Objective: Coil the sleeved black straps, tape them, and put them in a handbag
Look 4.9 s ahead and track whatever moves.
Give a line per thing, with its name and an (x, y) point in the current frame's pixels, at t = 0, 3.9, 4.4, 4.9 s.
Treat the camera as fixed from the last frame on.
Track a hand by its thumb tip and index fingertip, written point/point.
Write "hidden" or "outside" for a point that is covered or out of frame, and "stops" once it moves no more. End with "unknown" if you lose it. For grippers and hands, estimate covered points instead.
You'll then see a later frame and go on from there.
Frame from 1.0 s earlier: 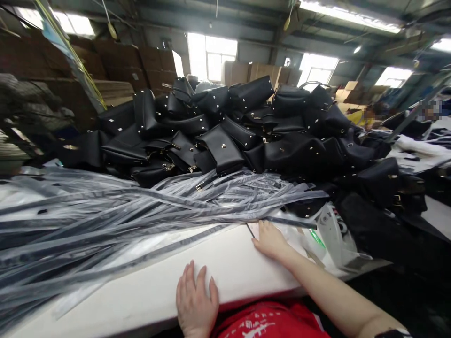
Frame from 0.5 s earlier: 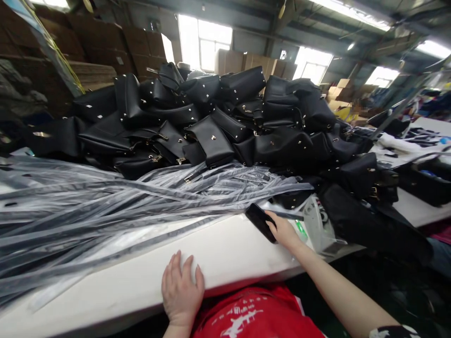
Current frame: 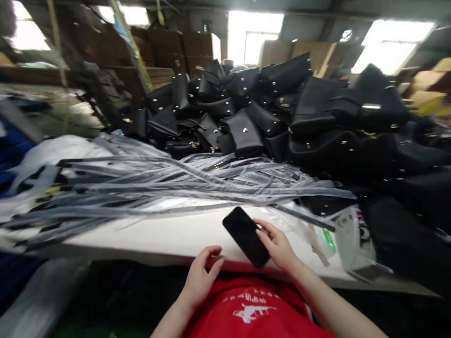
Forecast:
smartphone in pink case: (246, 237) (206, 291) (202, 290) (196, 286)
left hand: (218, 258)/(219, 248) (201, 269)/(211, 275) unknown

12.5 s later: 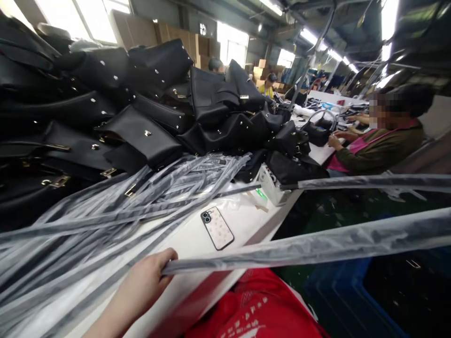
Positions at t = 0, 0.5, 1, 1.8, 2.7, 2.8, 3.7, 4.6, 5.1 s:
smartphone in pink case: (217, 228) (217, 228) (217, 228) (217, 228) (217, 228) (217, 228) (227, 217) (211, 327) (212, 332)
black strap in clear sleeve: (296, 252) (269, 270) (265, 262) (272, 247) (273, 241) (270, 242) (223, 292) hidden hidden
left hand: (167, 269)/(174, 270) (269, 274)/(263, 269) (265, 266)/(259, 276) (265, 253)/(272, 272) (276, 248)/(282, 274) (268, 251)/(280, 281) (199, 330)/outside unknown

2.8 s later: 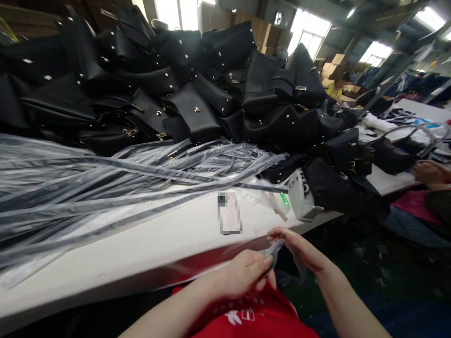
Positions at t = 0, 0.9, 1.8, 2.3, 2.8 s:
smartphone in pink case: (230, 213) (242, 207) (199, 287) (199, 293) (198, 285)
black strap in clear sleeve: (278, 249) (214, 270) hidden hidden hidden
left hand: (271, 254)/(274, 292) (185, 288)/(194, 308) unknown
right hand: (282, 234)/(272, 235) (249, 208)/(244, 197) (204, 270)/(204, 278) (198, 286)/(200, 290) (215, 301)/(204, 293)

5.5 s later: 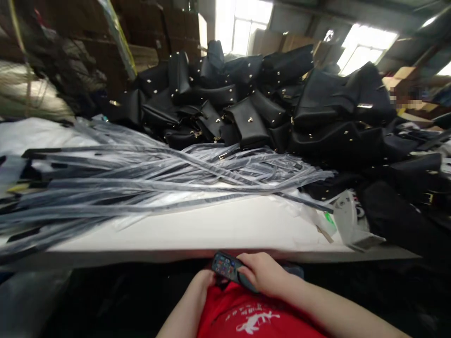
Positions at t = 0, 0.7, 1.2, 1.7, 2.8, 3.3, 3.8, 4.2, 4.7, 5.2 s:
smartphone in pink case: (232, 269) (266, 214) stops
black strap in clear sleeve: hidden (260, 262) (385, 278) (339, 270) (323, 237) (321, 255) (311, 265) (313, 305) (299, 301) (297, 290)
right hand: (243, 266)/(239, 263) (267, 278)/(254, 257) (402, 289)/(382, 297) (351, 297)/(336, 319) (329, 264)/(322, 252) (329, 268)/(327, 277) (322, 259)/(305, 262) (305, 279)/(307, 284) (301, 302)/(297, 307) (304, 298)/(291, 287)

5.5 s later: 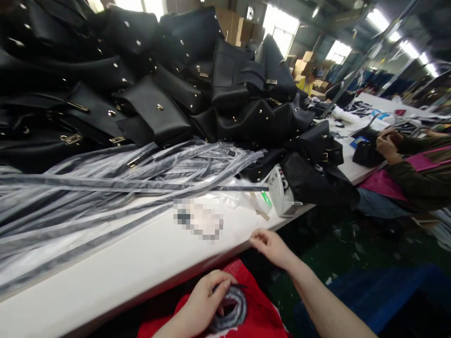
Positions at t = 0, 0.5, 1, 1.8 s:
flat tan stick: (263, 214) (262, 211) (237, 226) (235, 225)
right hand: (249, 243)/(251, 246) (271, 216)/(271, 220) (249, 233)/(247, 229) (245, 228)/(246, 230)

